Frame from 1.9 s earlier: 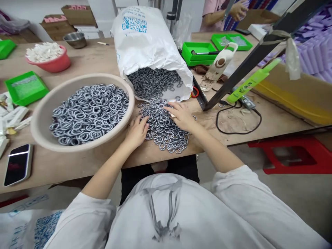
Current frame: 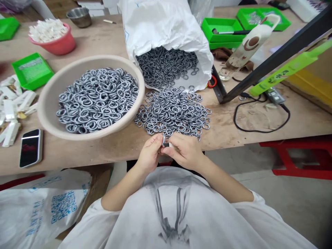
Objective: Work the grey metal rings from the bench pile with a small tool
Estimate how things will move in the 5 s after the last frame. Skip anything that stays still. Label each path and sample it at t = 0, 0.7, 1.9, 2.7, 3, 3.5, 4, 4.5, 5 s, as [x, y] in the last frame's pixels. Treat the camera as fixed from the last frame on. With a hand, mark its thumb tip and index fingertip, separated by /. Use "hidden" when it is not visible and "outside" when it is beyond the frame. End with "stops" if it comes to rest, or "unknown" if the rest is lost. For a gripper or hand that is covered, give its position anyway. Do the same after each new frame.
small white-handled blade tool: [168, 145] [181, 123] [176, 128] [169, 140] [165, 147] [167, 128] [169, 132] [173, 131] [167, 144]
handful of grey metal rings: [163, 141] [158, 145] [165, 141] [163, 145] [161, 143] [154, 148] [159, 142] [163, 140] [165, 142]
left hand: [165, 135]/[162, 145] [160, 141]/[159, 150] [165, 136]/[163, 146] [163, 139]/[161, 150] [161, 139]/[159, 147] [155, 144]/[156, 152] [158, 134]/[160, 139] [165, 135]/[162, 145] [164, 139]/[161, 148]
right hand: [163, 149]/[172, 151] [171, 124]/[178, 128] [167, 130]/[167, 136] [163, 146]/[175, 149] [158, 154]/[172, 154] [163, 131]/[166, 128] [159, 134]/[163, 134] [171, 134]/[168, 140] [164, 144]/[173, 150]

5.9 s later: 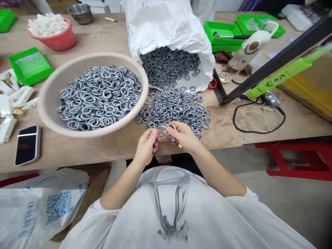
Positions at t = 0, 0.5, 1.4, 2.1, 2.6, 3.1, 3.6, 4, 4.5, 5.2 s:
small white-handled blade tool: [176, 131] [176, 131] [168, 136] [170, 122] [171, 130] [169, 129] [165, 139] [165, 121] [167, 126] [178, 132]
handful of grey metal rings: [157, 138] [165, 138] [159, 142] [146, 141] [163, 139] [160, 141] [159, 142] [149, 143] [156, 135] [164, 139]
left hand: [158, 130]/[158, 134] [168, 133]/[163, 142] [161, 139]/[159, 147] [149, 132]/[150, 135] [166, 131]/[162, 138] [165, 133]/[162, 143] [164, 136]/[160, 146] [154, 136]/[156, 138] [155, 128]/[155, 134] [166, 131]/[164, 142]
right hand: [164, 127]/[166, 130] [170, 133]/[170, 137] [160, 138]/[162, 134] [162, 123]/[168, 129] [163, 132]/[164, 129] [166, 131]/[167, 137] [161, 141]/[169, 147] [159, 124]/[162, 121] [158, 128]/[160, 130] [173, 135]/[163, 127]

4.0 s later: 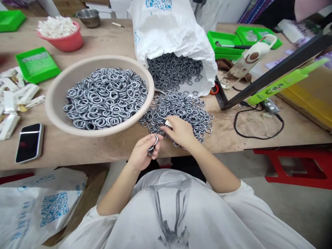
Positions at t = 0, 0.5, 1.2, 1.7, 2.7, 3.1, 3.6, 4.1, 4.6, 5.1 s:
small white-handled blade tool: [168, 124] [170, 129] [182, 134] [177, 134] [169, 137] [161, 126] [174, 138] [175, 131] [169, 142] [166, 134]
handful of grey metal rings: [153, 145] [160, 137] [168, 141] [166, 142] [159, 145] [148, 143] [163, 141] [169, 142] [164, 144] [141, 145]
left hand: [159, 138]/[160, 140] [160, 130]/[159, 136] [171, 134]/[168, 144] [170, 134]/[167, 144] [162, 137]/[159, 146] [150, 136]/[152, 136] [166, 131]/[164, 137] [170, 136]/[167, 145] [167, 137]/[162, 146] [145, 136]/[148, 133]
right hand: [162, 126]/[165, 124] [163, 130]/[164, 132] [177, 137]/[168, 129] [173, 137]/[169, 139] [158, 139]/[163, 138] [158, 127]/[159, 129] [164, 139]/[165, 136] [171, 133]/[168, 136] [166, 144]/[171, 149] [161, 138]/[164, 133]

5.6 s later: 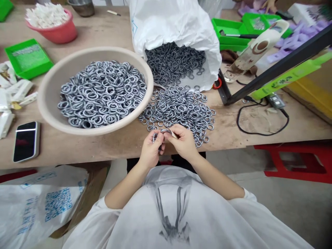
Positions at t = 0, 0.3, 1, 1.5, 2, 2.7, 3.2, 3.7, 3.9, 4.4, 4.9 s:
small white-handled blade tool: [173, 134] [181, 134] [169, 138] [168, 126] [159, 122] [179, 136] [186, 132] [196, 129] [193, 129] [189, 134] [184, 134]
handful of grey metal rings: [158, 139] [162, 138] [162, 140] [151, 143] [139, 142] [164, 137] hidden hidden hidden hidden hidden
handful of grey metal rings: hidden hidden hidden hidden hidden hidden hidden [151, 135] [149, 136] [161, 131] [172, 139]
left hand: [164, 132]/[161, 135] [166, 131]/[164, 137] [165, 132]/[162, 139] [156, 135]/[154, 142] [140, 129]/[144, 132] [169, 131]/[166, 137] [127, 94]/[107, 80] [154, 140]/[155, 132] [150, 139]/[150, 137] [159, 131]/[162, 125] [172, 134]/[169, 145]
right hand: [164, 133]/[163, 135] [169, 138]/[162, 130] [167, 139]/[171, 145] [162, 127]/[165, 130] [155, 124]/[157, 123] [165, 141]/[172, 139] [175, 130]/[177, 133] [185, 126]/[186, 128] [183, 128]/[185, 129] [177, 135]/[177, 134] [174, 134]/[171, 134]

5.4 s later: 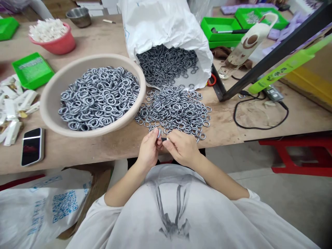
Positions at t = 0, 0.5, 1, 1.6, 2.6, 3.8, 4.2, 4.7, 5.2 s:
small white-handled blade tool: [165, 139] [162, 139] [207, 131] [198, 135] [184, 132] [209, 131] [187, 137] [184, 132] [176, 143]
handful of grey metal rings: [159, 136] [160, 136] [164, 139] [177, 144] [171, 138] [169, 139] [177, 143] [173, 142] [174, 141]
left hand: [161, 128]/[159, 139] [162, 130]/[158, 140] [166, 137]/[166, 139] [182, 136]/[178, 139] [173, 133]/[171, 144] [173, 132]/[172, 133] [181, 136]/[179, 144] [176, 134]/[173, 144] [177, 133]/[171, 143]
right hand: [163, 140]/[167, 144] [160, 141]/[167, 148] [198, 130]/[201, 131] [189, 131]/[191, 134] [178, 133]/[176, 136] [202, 131]/[203, 128] [177, 139]/[180, 141] [178, 136]/[175, 136] [172, 146]/[180, 150]

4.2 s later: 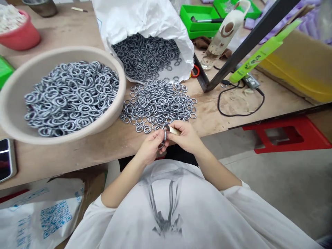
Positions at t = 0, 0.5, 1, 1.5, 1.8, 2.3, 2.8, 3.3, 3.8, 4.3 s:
small white-handled blade tool: [173, 131] [170, 126] [163, 139] [163, 139] [164, 139] [195, 120] [196, 122] [203, 117] [174, 123] [175, 132]
handful of grey metal rings: [164, 138] [159, 138] [160, 137] [161, 136] [162, 137] [157, 140] [188, 143] [182, 125] [164, 132] [165, 135]
left hand: [166, 131]/[166, 139] [161, 129]/[161, 140] [162, 128]/[158, 139] [162, 128]/[159, 140] [163, 129]/[160, 141] [163, 132]/[160, 142] [190, 141]/[189, 146] [187, 122]/[189, 120] [167, 121]/[165, 135] [167, 127]/[165, 139]
right hand: [164, 134]/[167, 135] [163, 131]/[162, 131] [158, 141]/[169, 145] [160, 142]/[169, 145] [161, 142]/[170, 146] [186, 116]/[189, 124] [191, 123]/[193, 119] [195, 113]/[192, 116] [167, 120]/[164, 125] [163, 132]/[165, 129]

